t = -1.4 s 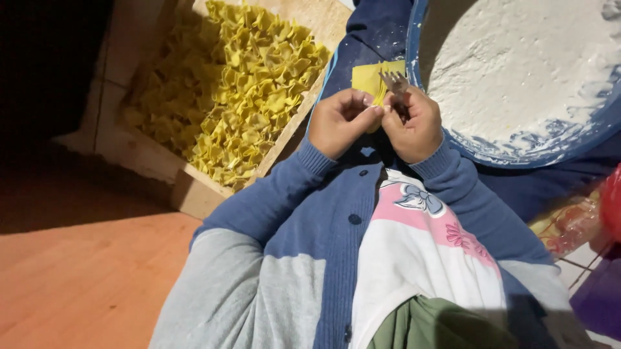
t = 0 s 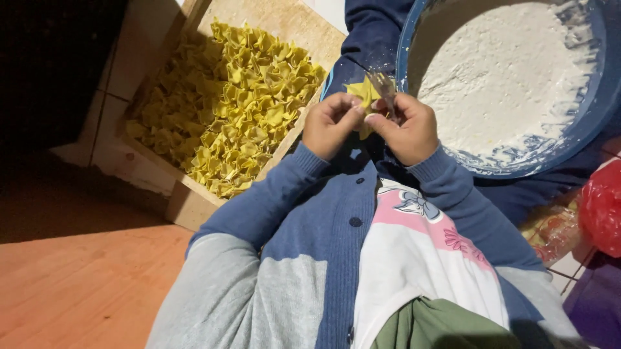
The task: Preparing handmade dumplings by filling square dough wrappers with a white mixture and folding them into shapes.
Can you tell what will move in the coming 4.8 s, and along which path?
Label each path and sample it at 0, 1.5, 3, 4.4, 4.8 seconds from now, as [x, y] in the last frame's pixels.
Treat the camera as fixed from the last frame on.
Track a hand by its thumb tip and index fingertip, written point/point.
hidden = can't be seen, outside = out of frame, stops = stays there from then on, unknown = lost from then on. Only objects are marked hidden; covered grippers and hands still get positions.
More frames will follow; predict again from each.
metal fork: [386, 94] [408, 90] [404, 92] [423, 94] [405, 99]
left hand: [363, 109]/[362, 106] [346, 102]/[343, 85] [361, 116]/[351, 89] [356, 104]/[349, 90] [375, 119]/[372, 112]
right hand: [369, 118]/[377, 111] [384, 115]/[396, 110] [382, 116]/[387, 110] [389, 119]/[403, 110] [385, 121]/[388, 115]

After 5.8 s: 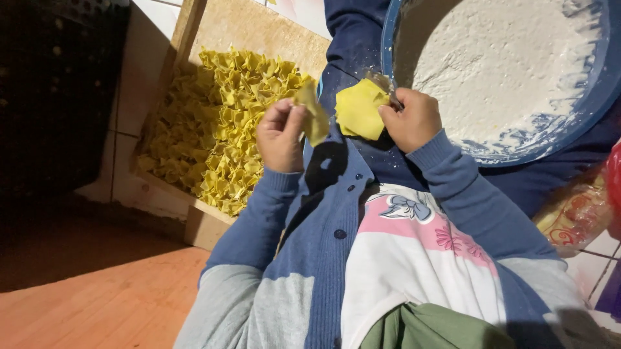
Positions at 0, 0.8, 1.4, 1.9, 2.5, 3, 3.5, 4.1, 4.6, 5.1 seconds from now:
metal fork: [390, 94] [367, 103] [369, 103] [370, 104] [388, 98] [367, 104] [403, 96] [435, 79] [458, 93] [423, 93]
yellow square dough wrapper: hidden [355, 130] [354, 132] [355, 133] [331, 119] [351, 125] [309, 109] [321, 113] [342, 108] [330, 105]
yellow square dough wrapper: hidden hidden hidden hidden [361, 114] [366, 108] [370, 102] [361, 105] hidden hidden
left hand: [304, 105]/[299, 101] [347, 117]/[344, 118] [348, 121]/[345, 122] [349, 122]/[346, 122] [314, 112]/[317, 112] [342, 121]/[341, 120] [280, 106]/[293, 96] [298, 103]/[311, 93] [321, 96]/[337, 95] [306, 92]/[321, 86]
right hand: [383, 109]/[390, 113] [357, 119]/[359, 119] [354, 127]/[358, 123] [350, 128]/[356, 124] [373, 115]/[382, 115] [351, 133]/[362, 126] [386, 106]/[396, 114] [441, 96]/[436, 88] [471, 88]/[473, 96] [437, 98]/[433, 95]

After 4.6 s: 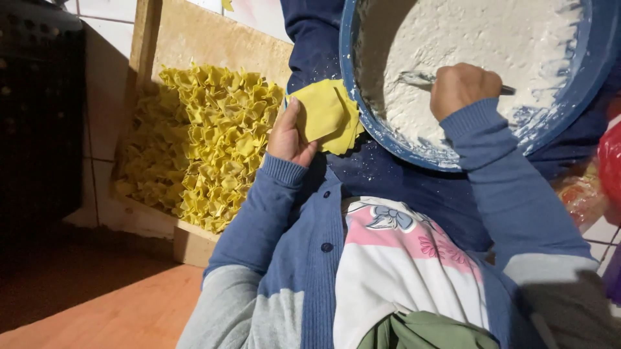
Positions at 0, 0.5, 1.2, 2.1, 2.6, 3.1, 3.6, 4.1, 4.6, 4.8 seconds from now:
metal fork: [434, 82] [398, 87] [384, 102] [395, 92] [392, 98] [420, 76] [392, 127] [414, 123] [398, 139] [398, 142]
yellow square dough wrapper: [316, 111] [304, 108] [344, 100] [303, 91] [353, 107] [358, 114] [364, 118] [371, 123] [371, 129] [370, 131]
left hand: [293, 101]/[310, 98] [276, 98]/[293, 90] [313, 85]/[335, 80] [272, 80]/[285, 72] [322, 85]/[344, 86] [325, 84]/[344, 92] [351, 89]/[383, 96] [353, 93]/[381, 88] [372, 125]/[376, 109] [372, 128]/[377, 112]
right hand: [446, 77]/[449, 85] [411, 91]/[408, 87] [399, 105]/[394, 99] [409, 87]/[403, 93] [416, 100]/[409, 95] [442, 80]/[437, 77] [384, 127]/[380, 115] [388, 119]/[389, 112] [371, 126]/[372, 123] [367, 129]/[371, 127]

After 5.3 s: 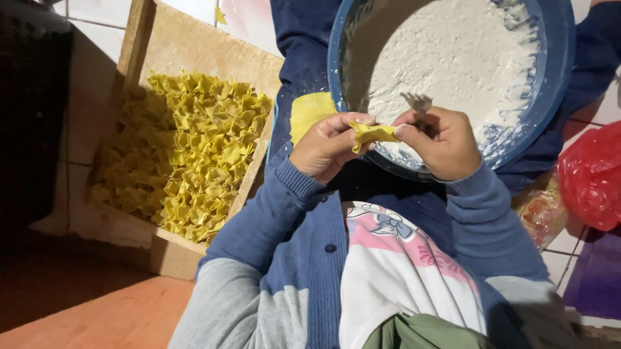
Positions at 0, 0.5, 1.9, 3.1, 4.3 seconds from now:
metal fork: [421, 109] [410, 104] [385, 105] [415, 116] [396, 133]
yellow square dough wrapper: [373, 134] [381, 125] [141, 77] hidden hidden
yellow square dough wrapper: hidden hidden [340, 117] [332, 119] [314, 119]
left hand: [359, 133]/[367, 118] [379, 132]/[373, 116] [152, 99]/[154, 106] [337, 138]/[339, 128] [305, 103]/[307, 103]
right hand: [400, 131]/[399, 126] [377, 148]/[394, 120] [390, 116]/[389, 108] [432, 128]/[428, 122] [404, 136]/[399, 135]

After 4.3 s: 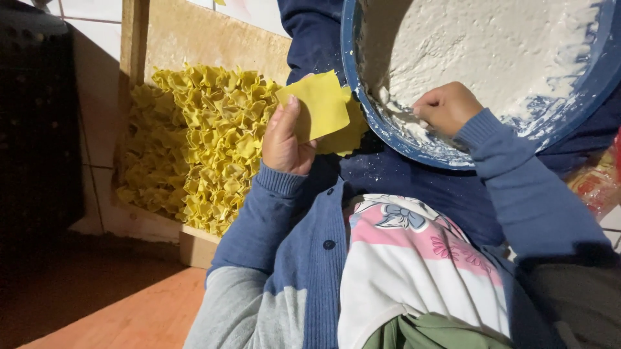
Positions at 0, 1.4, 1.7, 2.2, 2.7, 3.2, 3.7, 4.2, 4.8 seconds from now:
metal fork: [409, 110] [398, 89] [410, 95] [428, 73] [395, 104] [423, 76] [409, 111] [399, 108] [397, 102]
yellow square dough wrapper: [314, 106] [310, 94] [340, 102] [359, 107] [346, 92] [337, 101] [287, 92] [290, 90] [318, 86]
left hand: [296, 93]/[300, 92] [275, 91]/[289, 81] [310, 88]/[337, 85] [324, 86]/[351, 94] [307, 74]/[340, 67] [300, 81]/[322, 82] [251, 85]/[275, 77] [255, 84]/[278, 76] [281, 74]/[309, 68]
right hand: [418, 112]/[413, 111] [414, 91]/[410, 90] [433, 102]/[421, 95] [448, 83]/[440, 75] [422, 104]/[413, 101] [444, 82]/[437, 75] [421, 114]/[417, 116] [415, 116]/[408, 114] [414, 117]/[406, 105]

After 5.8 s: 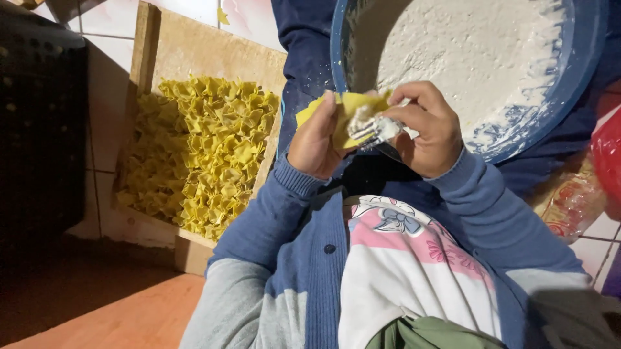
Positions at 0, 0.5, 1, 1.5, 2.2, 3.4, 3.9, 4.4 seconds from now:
metal fork: [384, 129] [400, 120] [395, 137] [390, 128] [399, 100] [393, 91] stops
yellow square dough wrapper: [357, 116] [361, 127] [368, 123] [362, 127] [379, 116] [151, 97] [150, 69] hidden
left hand: [325, 91]/[366, 94] [347, 98]/[376, 94] [365, 123]/[365, 111] [364, 125]/[367, 113] [372, 127]/[369, 107] [159, 91]/[152, 96] [153, 71]/[146, 76] [285, 113]/[283, 110]
right hand: [386, 131]/[380, 115] [383, 118]/[383, 116] [375, 125]/[374, 120] [381, 126]/[374, 111] [375, 132]/[393, 111] [397, 103]/[395, 97] stops

